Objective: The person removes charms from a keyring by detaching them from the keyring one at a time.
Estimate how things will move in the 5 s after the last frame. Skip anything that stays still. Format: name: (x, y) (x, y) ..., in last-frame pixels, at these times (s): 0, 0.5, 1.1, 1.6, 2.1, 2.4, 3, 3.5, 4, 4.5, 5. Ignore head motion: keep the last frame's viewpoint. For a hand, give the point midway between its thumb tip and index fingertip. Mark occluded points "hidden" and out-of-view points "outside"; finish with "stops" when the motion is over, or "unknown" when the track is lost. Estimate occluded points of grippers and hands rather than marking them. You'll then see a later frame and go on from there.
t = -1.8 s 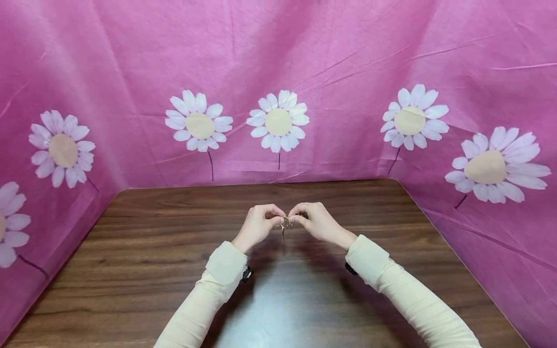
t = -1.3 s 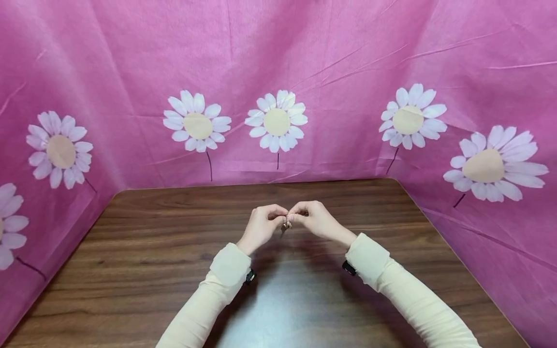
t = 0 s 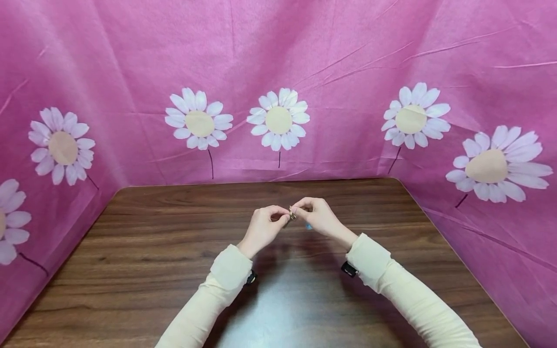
blue charm with gold clasp: (308, 225) (304, 227) (302, 227) (301, 226) (303, 227) (304, 228) (306, 229) (309, 232) (291, 218) (293, 213) (292, 211)
left hand: (295, 217) (294, 216) (293, 218) (291, 218) (292, 218) (292, 219) (293, 215) (292, 217) (289, 215) (289, 210) (286, 206)
right hand: (297, 211) (296, 212) (295, 213) (295, 214) (295, 216) (295, 218) (297, 218) (297, 223) (295, 219) (300, 214) (298, 212)

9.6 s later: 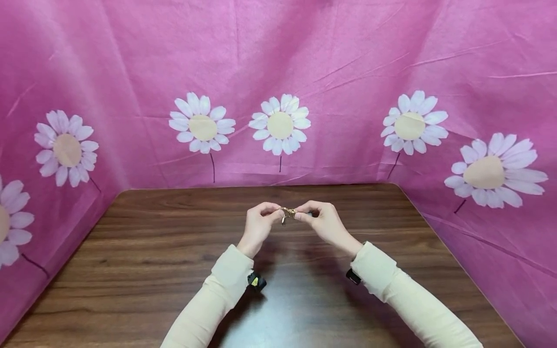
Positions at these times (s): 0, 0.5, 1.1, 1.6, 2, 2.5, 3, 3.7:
metal keyring with key: (285, 214) (287, 218) (288, 224) (286, 222) (254, 209) (264, 215) (270, 220) (252, 222)
blue charm with gold clasp: (292, 213) (295, 216) (297, 220) (294, 218) (331, 212) (314, 216) (306, 220) (307, 225)
left hand: (288, 212) (291, 215) (295, 220) (289, 218) (259, 207) (269, 211) (272, 216) (252, 221)
right hand: (301, 216) (300, 214) (304, 224) (299, 220) (331, 206) (319, 206) (317, 217) (317, 222)

